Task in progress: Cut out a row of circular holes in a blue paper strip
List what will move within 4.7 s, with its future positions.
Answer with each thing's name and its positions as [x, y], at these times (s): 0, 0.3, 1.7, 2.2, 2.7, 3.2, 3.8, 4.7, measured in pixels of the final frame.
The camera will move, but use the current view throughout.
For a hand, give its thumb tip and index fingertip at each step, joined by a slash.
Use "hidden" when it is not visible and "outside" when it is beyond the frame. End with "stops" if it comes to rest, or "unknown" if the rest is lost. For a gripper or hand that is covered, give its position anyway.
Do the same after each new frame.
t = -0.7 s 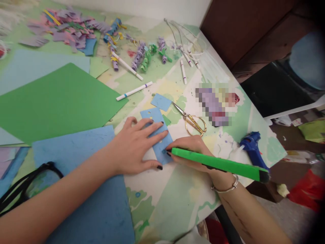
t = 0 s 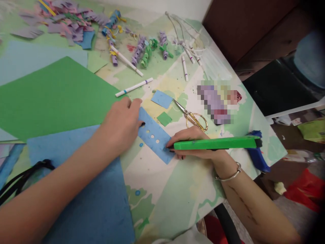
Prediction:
blue paper strip with holes: [152, 135] [150, 135] [152, 145] [153, 144] [153, 144] [152, 143] [153, 143] [154, 150]
green craft knife: [216, 144] [216, 141] [218, 146] [223, 149] [224, 156] [227, 166] [228, 166] [224, 155]
left hand: [142, 119]/[142, 105] [163, 138]/[169, 121] [161, 141]/[155, 131] [161, 141]/[154, 132] [161, 141]/[153, 133] [161, 141]/[153, 132] [161, 141]/[153, 133] [162, 142]/[154, 140]
right hand: [174, 151]/[168, 149] [173, 150]/[168, 149] [173, 150]/[170, 149] [175, 147]/[171, 149] [175, 148]/[171, 149] [175, 149]/[174, 152] stops

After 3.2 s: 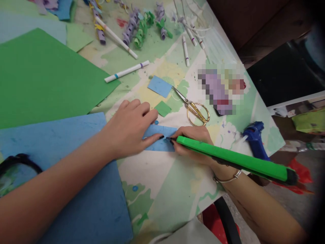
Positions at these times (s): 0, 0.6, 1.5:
blue paper strip with holes: [150, 136] [151, 136] [152, 143]
green craft knife: [234, 159] [234, 160] [231, 148]
left hand: [160, 133]/[151, 124] [160, 133]/[151, 125] [161, 134]/[153, 132]

